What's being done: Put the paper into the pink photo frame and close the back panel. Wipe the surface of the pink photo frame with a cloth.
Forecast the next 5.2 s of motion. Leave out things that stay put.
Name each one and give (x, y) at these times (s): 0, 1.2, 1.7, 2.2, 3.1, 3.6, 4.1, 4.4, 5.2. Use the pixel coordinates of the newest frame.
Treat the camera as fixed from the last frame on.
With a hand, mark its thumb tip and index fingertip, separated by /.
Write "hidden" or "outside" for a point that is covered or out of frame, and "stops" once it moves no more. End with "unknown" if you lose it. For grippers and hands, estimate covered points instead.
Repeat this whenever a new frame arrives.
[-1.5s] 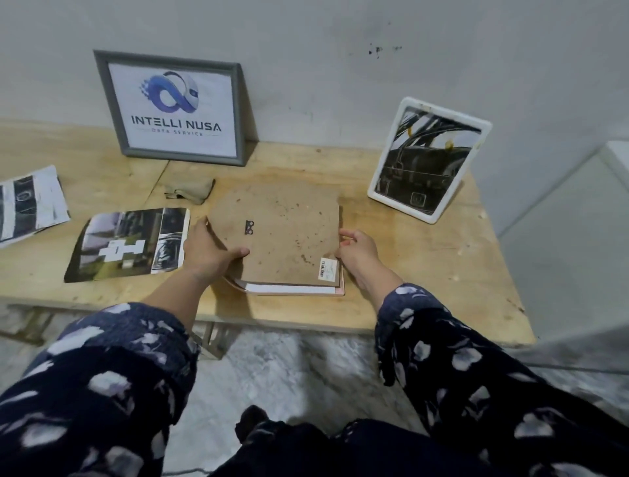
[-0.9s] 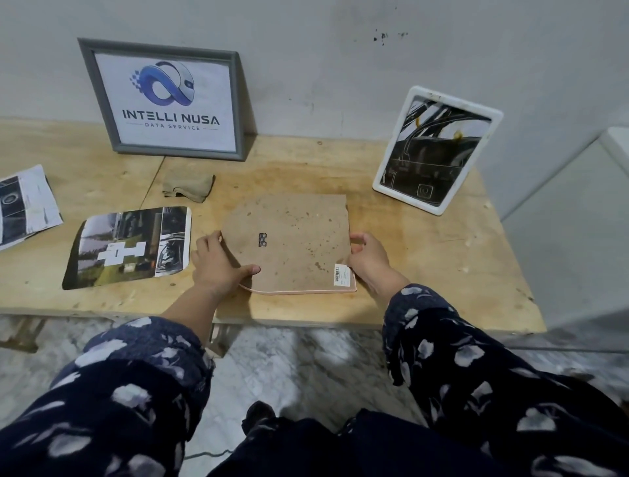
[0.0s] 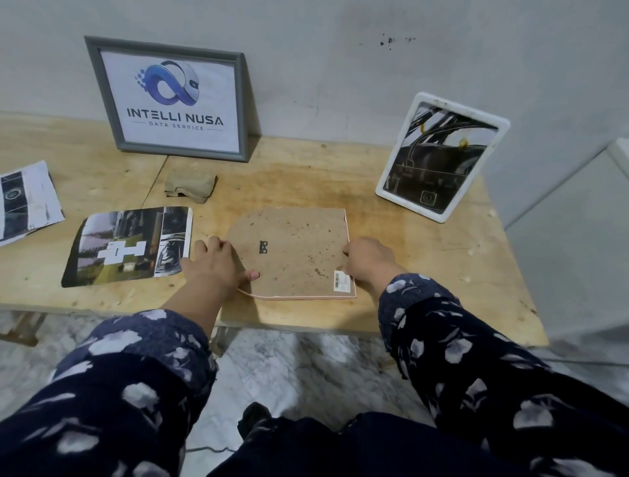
pink arched photo frame: (290, 254) (290, 254) (290, 254) (290, 254) (291, 256) (281, 208) (288, 198) (289, 224) (288, 230)
arched brown back panel: (290, 253) (290, 255) (289, 255) (288, 255) (289, 255) (273, 201) hidden hidden hidden
left hand: (260, 268)/(227, 245) (259, 280)/(256, 224) (258, 279)/(257, 222) (261, 295)/(257, 230) (263, 290)/(256, 228) (206, 183)/(220, 192) (231, 169)/(257, 186) (248, 191)/(248, 210) (197, 214)/(187, 204)
right hand: (348, 264)/(348, 262) (312, 261)/(298, 212) (312, 260)/(300, 215) (298, 290)/(281, 239) (279, 302)/(282, 303) (267, 204)/(265, 209) (333, 176)/(320, 180) (336, 216)/(324, 221) (273, 199)/(271, 193)

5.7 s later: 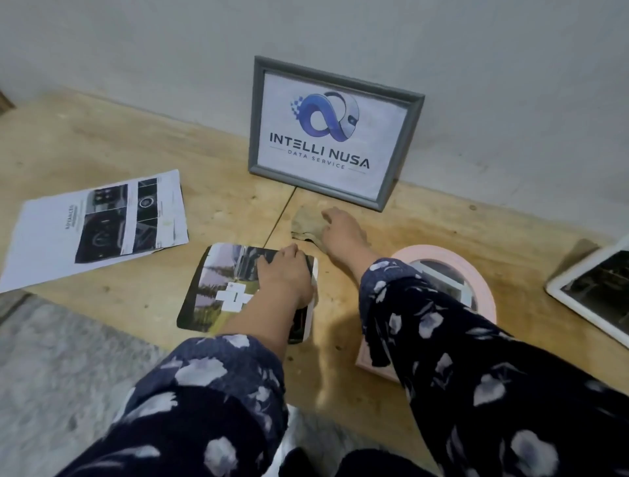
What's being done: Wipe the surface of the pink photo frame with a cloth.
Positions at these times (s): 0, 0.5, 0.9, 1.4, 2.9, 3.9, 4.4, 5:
small tan cloth: (312, 224) (334, 223) (441, 207) (378, 292) (479, 285) (471, 395) (391, 377) (422, 281)
left hand: (310, 279)/(299, 245) (311, 281)/(297, 246) (400, 342)/(371, 273) (390, 376)/(349, 284) (413, 378)/(369, 309) (381, 330)/(358, 300) (363, 315)/(371, 307) (393, 359)/(370, 312)
right hand: (326, 228)/(323, 210) (336, 222)/(345, 224) (446, 227)/(443, 202) (389, 302)/(374, 289) (493, 307)/(469, 278) (480, 424)/(491, 374) (404, 391)/(415, 343) (408, 297)/(423, 268)

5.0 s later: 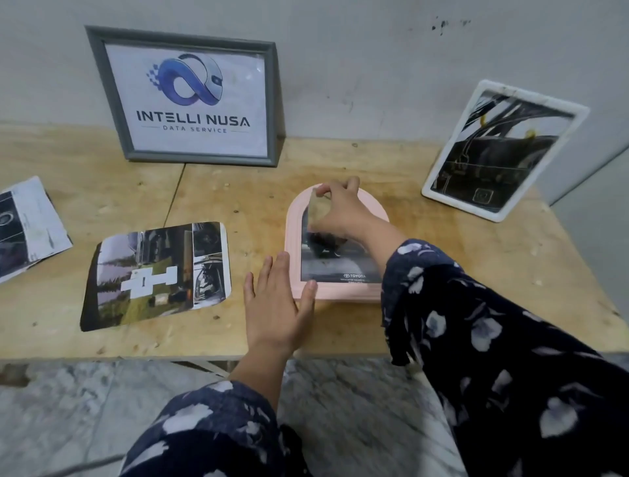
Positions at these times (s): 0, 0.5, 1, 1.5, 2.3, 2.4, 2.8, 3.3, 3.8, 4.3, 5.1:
small tan cloth: (318, 208) (325, 185) (331, 207) (326, 266) (314, 235) (314, 250) (348, 230) (335, 217) (341, 258) (346, 217) (318, 257)
left hand: (309, 280)/(284, 252) (321, 281)/(286, 248) (333, 290)/(281, 245) stops
right hand: (311, 227)/(317, 199) (335, 186)/(335, 179) (349, 220)/(329, 209) (341, 270)/(327, 257) (332, 250)/(305, 236) (330, 264)/(303, 247) (368, 232)/(339, 229) (350, 231)/(333, 210) (352, 273)/(332, 251) (362, 223)/(349, 215) (326, 257)/(322, 253)

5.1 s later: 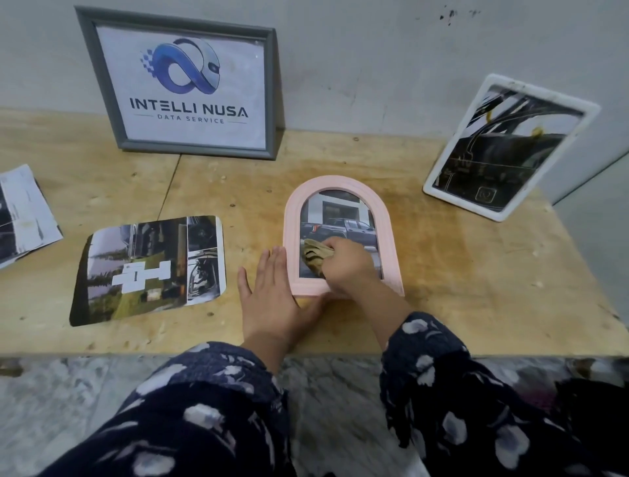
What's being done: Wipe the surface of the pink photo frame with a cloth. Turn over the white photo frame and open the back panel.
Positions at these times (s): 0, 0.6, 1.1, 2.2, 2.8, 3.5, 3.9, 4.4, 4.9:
pink arched photo frame: (340, 236) (339, 237) (316, 211) (24, 193) (284, 111) (348, 106) stops
small tan cloth: (316, 254) (378, 236) (368, 216) hidden (139, 198) stops
left hand: (329, 286)/(279, 244) (303, 252)/(275, 236) (254, 193)/(255, 195) outside (212, 94)/(219, 93) (316, 89)/(307, 90) (323, 112)/(304, 98) (408, 146)/(404, 138) (498, 88)/(472, 70)
right hand: (324, 255)/(320, 251) (388, 220)/(377, 225) (374, 201)/(368, 211) (102, 139)/(89, 159) (348, 99)/(344, 85) (396, 122)/(406, 90) (393, 141)/(402, 101) (469, 196)/(461, 170) (547, 204)/(544, 186)

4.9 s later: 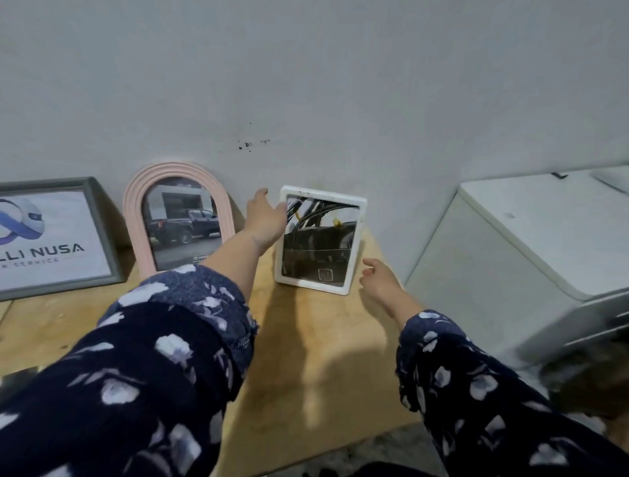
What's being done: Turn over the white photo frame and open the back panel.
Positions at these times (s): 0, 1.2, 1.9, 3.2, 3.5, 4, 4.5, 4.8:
white photo frame: (319, 240) (228, 256) (199, 338) (204, 357) stops
rectangular brown back panel with stand: hidden hidden (194, 330) (191, 358) stops
car photo paper with white-patched back: (319, 240) (229, 260) hidden hidden hidden hidden hidden hidden
left hand: (283, 201)/(266, 187) (145, 206)/(163, 209) (116, 337)/(113, 332) (177, 404)/(128, 367) stops
right hand: (364, 277)/(365, 260) (292, 258)/(269, 241) (263, 360)/(234, 331) (155, 335)/(153, 323) (143, 333)/(152, 326) (141, 337)/(146, 328) (140, 325)/(150, 319) (171, 320)/(171, 309)

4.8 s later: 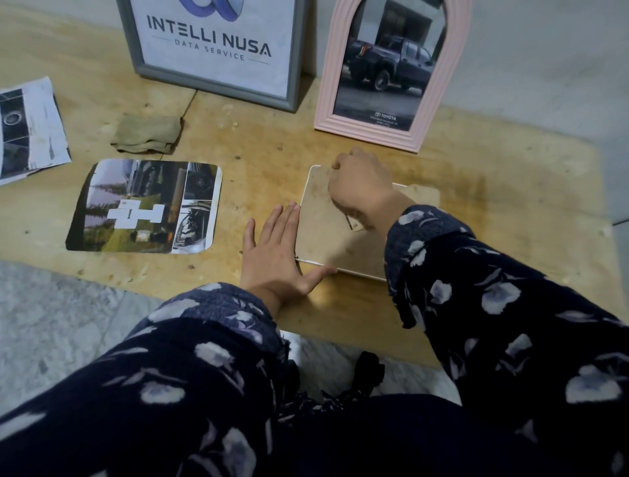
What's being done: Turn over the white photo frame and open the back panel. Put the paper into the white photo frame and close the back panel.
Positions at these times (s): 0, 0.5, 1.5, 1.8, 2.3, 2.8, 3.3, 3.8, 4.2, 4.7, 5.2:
rectangular brown back panel with stand: (364, 224) (361, 222) (369, 224) (371, 225) (465, 205) (532, 250) (528, 251) (534, 258) (534, 258) (534, 258) hidden
car photo paper with white-patched back: hidden hidden hidden hidden (372, 232) (372, 232) (372, 232) (372, 232) (370, 232) (376, 189) (184, 175)
left hand: (334, 260)/(295, 202) (334, 260)/(295, 202) (335, 261)/(296, 201) (334, 260)/(296, 201) (420, 230)/(383, 192) (489, 265)/(456, 216) (488, 253)/(476, 221) (352, 221)/(331, 187) (348, 225)/(328, 184) (324, 174)/(306, 145) (120, 174)/(105, 155)
right hand: (340, 175)/(337, 163) (328, 191)/(338, 169) (399, 188)/(418, 173) (402, 191)/(419, 170) (513, 170)/(539, 144) (569, 231)/(579, 218) (555, 241)/(555, 220) (408, 223)/(430, 198) (419, 223)/(414, 206) (435, 184)/(430, 145) (241, 141)/(226, 103)

